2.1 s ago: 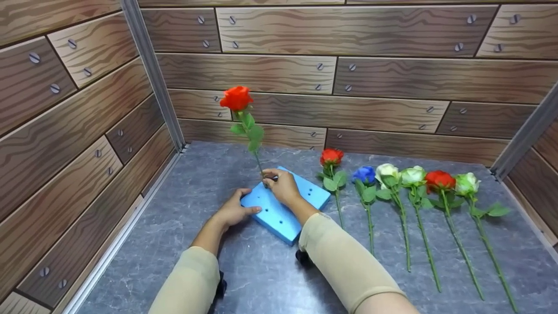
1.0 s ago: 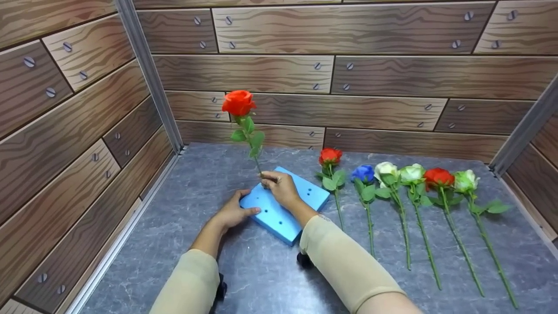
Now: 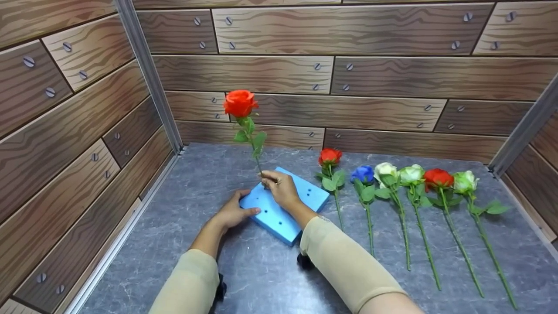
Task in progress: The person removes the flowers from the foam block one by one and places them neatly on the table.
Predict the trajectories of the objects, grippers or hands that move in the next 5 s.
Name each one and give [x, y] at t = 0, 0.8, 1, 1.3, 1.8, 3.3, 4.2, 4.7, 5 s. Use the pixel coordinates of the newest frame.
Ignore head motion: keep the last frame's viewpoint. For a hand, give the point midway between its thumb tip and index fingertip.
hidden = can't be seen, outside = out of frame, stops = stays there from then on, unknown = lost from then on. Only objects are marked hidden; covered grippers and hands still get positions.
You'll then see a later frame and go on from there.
red rose with leafy stem: [251, 139] [248, 137] [246, 138] [244, 141] [263, 133] [289, 136] [307, 153] [322, 159] [330, 164]
right hand: [269, 180] [269, 183] [268, 184] [267, 184] [271, 179] [295, 195] [325, 215] [341, 219] [353, 221]

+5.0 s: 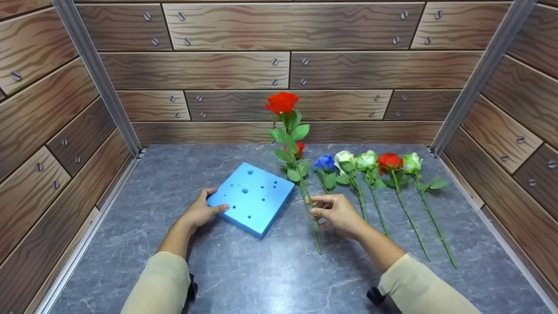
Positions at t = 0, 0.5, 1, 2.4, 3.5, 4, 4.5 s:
red rose with leafy stem: [293, 155] [310, 162] [332, 161] [418, 171] [445, 190] [443, 194] [441, 198]
right hand: [317, 207] [332, 212] [353, 210] [430, 218] [459, 233] unknown

